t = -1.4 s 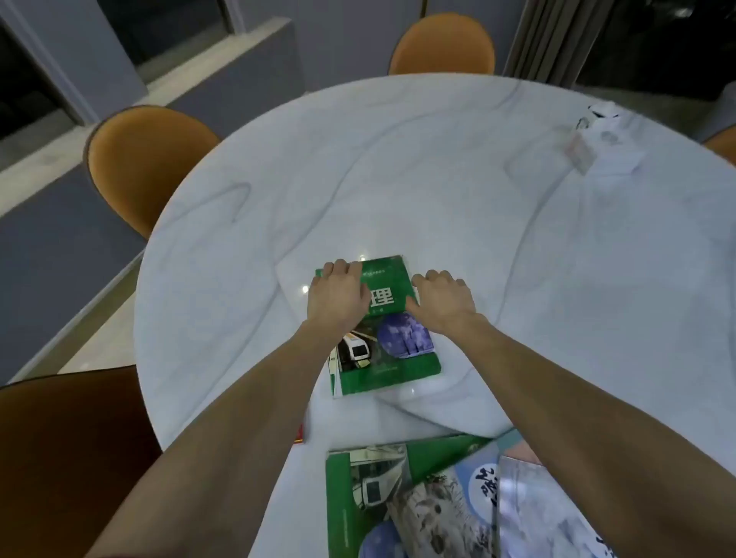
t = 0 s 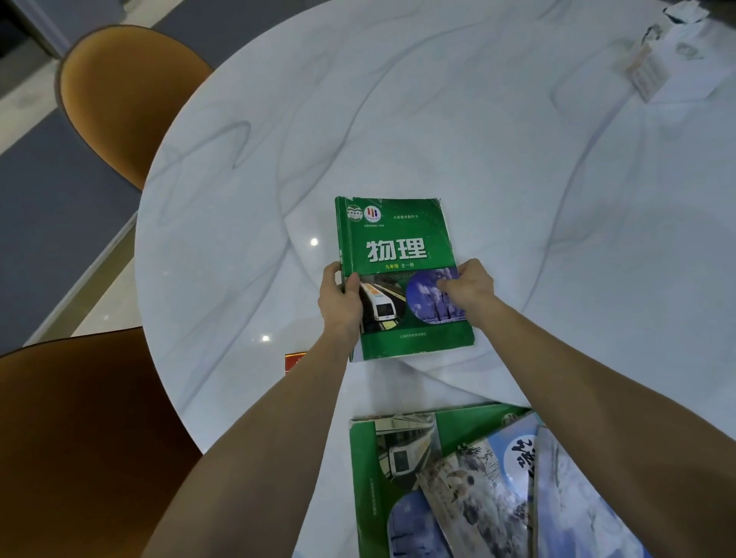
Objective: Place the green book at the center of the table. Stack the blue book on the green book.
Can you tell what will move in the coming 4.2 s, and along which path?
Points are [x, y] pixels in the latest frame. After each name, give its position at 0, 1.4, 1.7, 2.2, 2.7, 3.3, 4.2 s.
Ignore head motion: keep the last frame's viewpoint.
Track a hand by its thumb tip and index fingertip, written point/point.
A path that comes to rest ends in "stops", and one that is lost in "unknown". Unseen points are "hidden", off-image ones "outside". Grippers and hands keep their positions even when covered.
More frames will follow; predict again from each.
green physics textbook: [399, 278] [519, 283] stops
blue chemistry textbook: [581, 506] [581, 506] [581, 506] [581, 506] [581, 506] [581, 506] [630, 547]
left hand: [351, 277]/[346, 267] [469, 265]/[463, 256] [460, 272]/[458, 266] [517, 303]/[509, 289] [610, 400]/[598, 371] [629, 477]/[622, 448] [636, 479]/[638, 462]
right hand: [440, 282]/[455, 276] [560, 298]/[562, 300] [567, 304]/[568, 304] [581, 325]/[582, 320] [669, 429]/[666, 422] outside outside

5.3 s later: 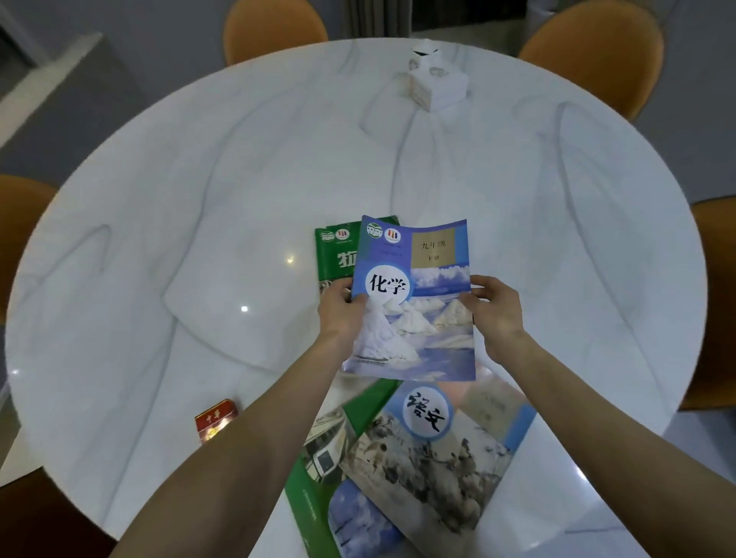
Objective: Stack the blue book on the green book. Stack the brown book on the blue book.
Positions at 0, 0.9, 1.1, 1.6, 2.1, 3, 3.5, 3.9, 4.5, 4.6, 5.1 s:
blue chemistry textbook: [412, 299] [370, 269] [370, 273] stops
brown Chinese language textbook: [437, 454] [437, 454] [437, 454] [437, 454] [437, 454] [437, 454] [440, 443] [439, 442] [437, 399] [430, 385] [384, 306]
left hand: [358, 295]/[354, 285] [324, 277]/[326, 269] [323, 282]/[324, 279] [325, 289]/[317, 287] [343, 280]/[340, 275] [408, 374]/[408, 362] [409, 397]/[392, 394] [403, 402]/[398, 388] [384, 372]/[382, 363] [376, 360]/[373, 351] [333, 305]/[326, 298]
right hand: [460, 291]/[460, 278] [408, 254]/[411, 246] [413, 261]/[414, 257] [413, 266]/[412, 268] [416, 271]/[420, 272] [477, 409]/[489, 410] [487, 467]/[506, 448] [479, 477]/[491, 470] [490, 409]/[490, 403] [482, 388]/[481, 382] [429, 290]/[427, 291]

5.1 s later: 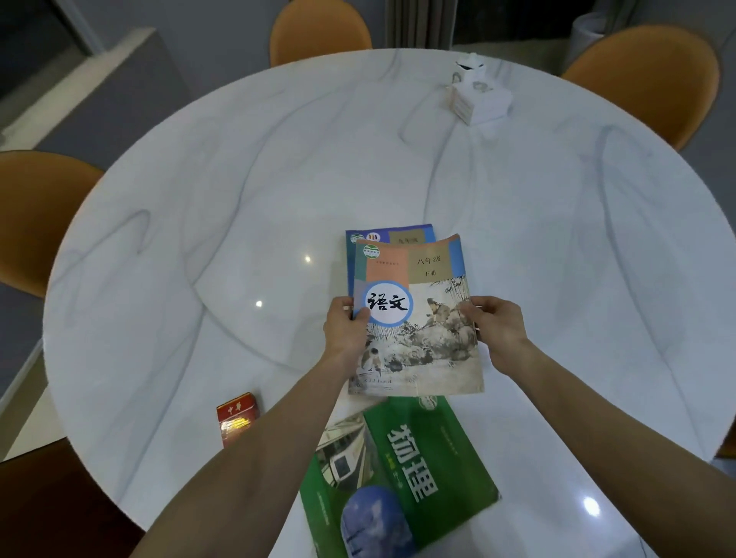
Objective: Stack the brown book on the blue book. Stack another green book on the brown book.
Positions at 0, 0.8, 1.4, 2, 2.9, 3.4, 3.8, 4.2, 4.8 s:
brown Chinese language textbook: [414, 316] [401, 283] stops
green physics textbook: [391, 483] [391, 483] [391, 483] [391, 483] [391, 483] [389, 472] [393, 477] [394, 492] [403, 449]
left hand: [363, 310]/[356, 303] [355, 279]/[354, 286] [356, 280]/[350, 288] [360, 292]/[355, 291] [375, 411]/[369, 397] [374, 432]/[360, 406] [375, 428]/[369, 408] [376, 442]/[379, 428] [365, 407]/[374, 397]
right hand: [462, 305]/[459, 305] [444, 270]/[439, 272] [446, 273]/[441, 274] [453, 288]/[456, 294] [459, 466]/[466, 470] [427, 531]/[430, 554] [412, 541]/[415, 544] outside [444, 493]/[448, 495]

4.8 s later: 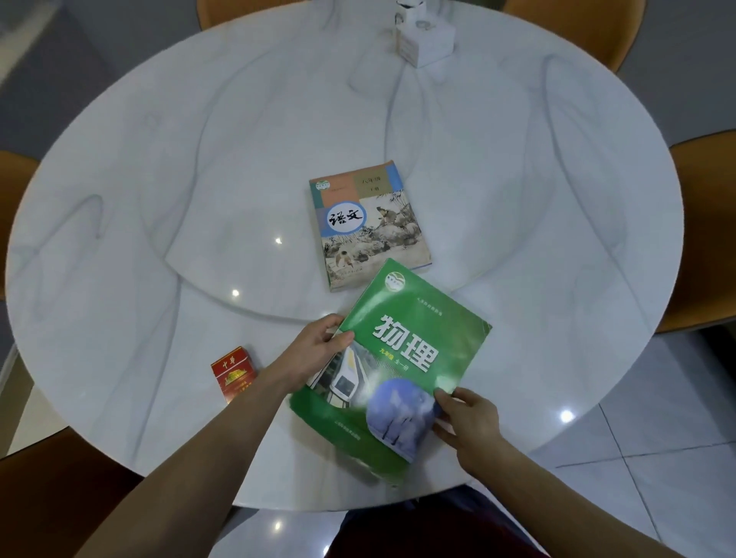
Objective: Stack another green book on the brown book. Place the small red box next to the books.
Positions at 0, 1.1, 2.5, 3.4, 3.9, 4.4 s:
green physics textbook: [393, 368] [370, 222] stops
left hand: [353, 333]/[360, 324] [323, 225]/[321, 222] [325, 226]/[321, 235] [260, 296]/[251, 280] [244, 373]/[221, 344] [255, 400]/[227, 357]
right hand: [435, 393]/[438, 394] [410, 208]/[412, 205] [419, 205]/[416, 214] [300, 269]/[301, 262] [260, 345]/[262, 335] [245, 378]/[250, 366]

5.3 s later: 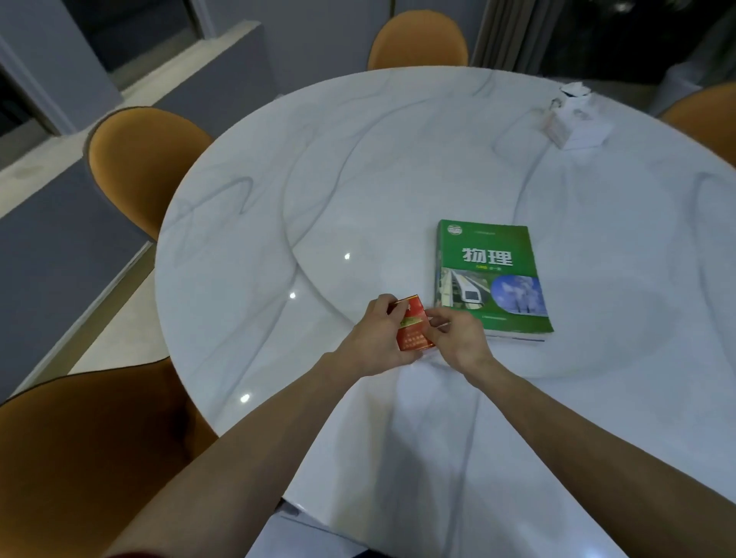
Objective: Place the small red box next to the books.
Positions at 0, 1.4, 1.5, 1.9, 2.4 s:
small red box: [413, 323] [722, 339] [722, 340] [716, 347] [724, 342]
left hand: [428, 350]/[411, 301] outside/[724, 321] outside/[721, 326] [734, 367]/[717, 335] outside/[725, 332]
right hand: [429, 326]/[425, 312] outside outside outside/[727, 351] outside

